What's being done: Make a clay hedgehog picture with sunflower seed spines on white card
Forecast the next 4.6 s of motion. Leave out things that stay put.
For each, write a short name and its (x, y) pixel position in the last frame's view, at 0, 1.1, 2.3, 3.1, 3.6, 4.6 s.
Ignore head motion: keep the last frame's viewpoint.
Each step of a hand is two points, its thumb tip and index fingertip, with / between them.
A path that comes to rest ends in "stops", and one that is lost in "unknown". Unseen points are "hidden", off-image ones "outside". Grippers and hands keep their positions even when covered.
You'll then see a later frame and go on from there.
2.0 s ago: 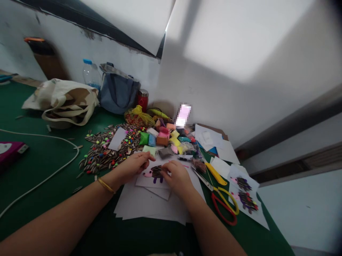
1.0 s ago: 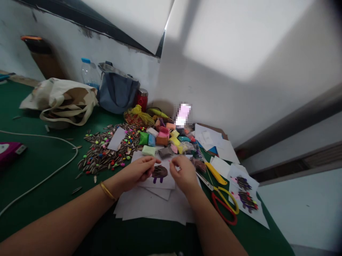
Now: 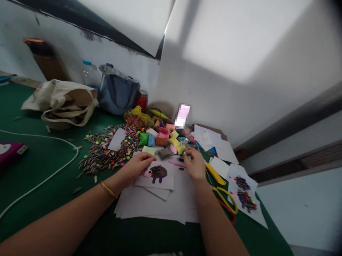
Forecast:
small clear plastic wrapper: (185, 154) (182, 146) (169, 145) (161, 152) (163, 157) (177, 160)
left hand: (157, 159)/(156, 161) (155, 157)/(154, 159) (162, 143)/(161, 147) (158, 152)/(154, 157) (159, 157)/(161, 156) (150, 150)/(151, 151)
right hand: (185, 155)/(184, 153) (185, 144)/(183, 144) unknown

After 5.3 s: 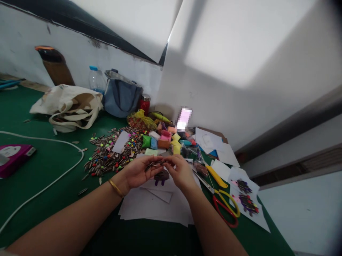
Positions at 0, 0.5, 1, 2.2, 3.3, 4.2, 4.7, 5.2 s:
left hand: (157, 158)/(161, 157) (155, 155)/(155, 160) (148, 167)/(148, 167) (147, 166)/(149, 167) (152, 150)/(164, 159) (148, 165)/(150, 165) stops
right hand: (167, 163)/(164, 160) (174, 167)/(169, 159) (167, 176)/(160, 167) (160, 178)/(159, 180) (166, 170)/(161, 169) (167, 177)/(165, 178) (165, 177)/(164, 179) (164, 177)/(163, 178)

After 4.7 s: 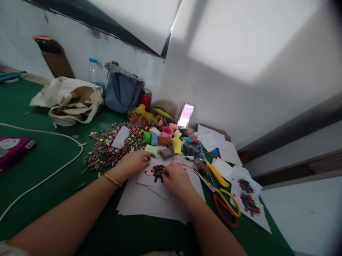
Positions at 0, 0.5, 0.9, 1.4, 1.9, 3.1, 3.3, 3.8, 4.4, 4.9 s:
left hand: (147, 163)/(149, 160) (147, 163)/(149, 160) (149, 161)/(151, 157) (161, 166)/(167, 158) (160, 157)/(166, 157) (151, 164)/(156, 164) (151, 163)/(155, 164) (150, 163)/(154, 164) (150, 163)/(155, 164) (153, 161)/(158, 159)
right hand: (164, 174)/(163, 175) (163, 173)/(162, 175) (165, 173)/(163, 174) (163, 168)/(159, 163) (169, 166)/(165, 163) (172, 165)/(167, 161) (170, 168)/(168, 168) (168, 168)/(164, 167) stops

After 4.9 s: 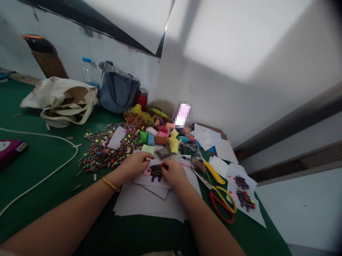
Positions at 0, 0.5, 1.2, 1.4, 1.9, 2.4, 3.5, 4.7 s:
left hand: (149, 161)/(154, 159) (148, 146)/(161, 153) (149, 161)/(155, 159) (150, 163)/(155, 162) (150, 165)/(156, 165) (150, 164)/(156, 163) (150, 157)/(153, 158) (151, 160)/(154, 161)
right hand: (164, 167)/(160, 167) (157, 168)/(154, 160) (167, 164)/(165, 165) (165, 164)/(163, 165) (164, 164)/(162, 165) (165, 164)/(162, 165) (167, 168)/(167, 170) (164, 169)/(164, 171)

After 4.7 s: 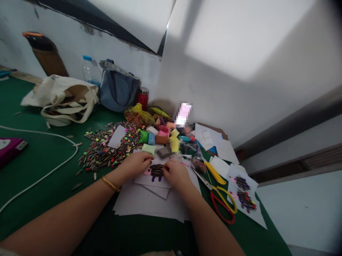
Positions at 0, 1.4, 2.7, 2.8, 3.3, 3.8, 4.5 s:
handful of sunflower seeds: hidden hidden (159, 171) (156, 169) (152, 169) hidden hidden
left hand: (151, 160)/(154, 160) (133, 136)/(134, 137) (160, 162)/(162, 165) (158, 159)/(159, 161) (157, 158)/(157, 162) (164, 162)/(157, 166) (164, 163)/(157, 169)
right hand: (164, 168)/(164, 171) (169, 161)/(168, 165) (166, 164)/(164, 166) (167, 164)/(165, 166) (166, 167)/(163, 169) (167, 164)/(164, 166) (166, 167)/(163, 168)

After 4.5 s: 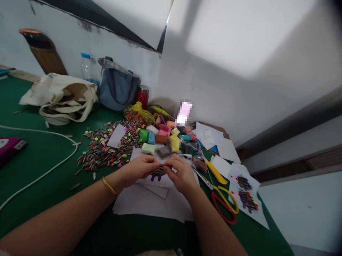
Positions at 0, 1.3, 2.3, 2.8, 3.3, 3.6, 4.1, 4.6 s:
left hand: (164, 163)/(157, 169) (163, 164)/(157, 170) (147, 159)/(149, 160) (148, 159)/(149, 161) (155, 157)/(159, 160) (162, 164)/(163, 160) (164, 163)/(159, 167) (165, 165)/(160, 168)

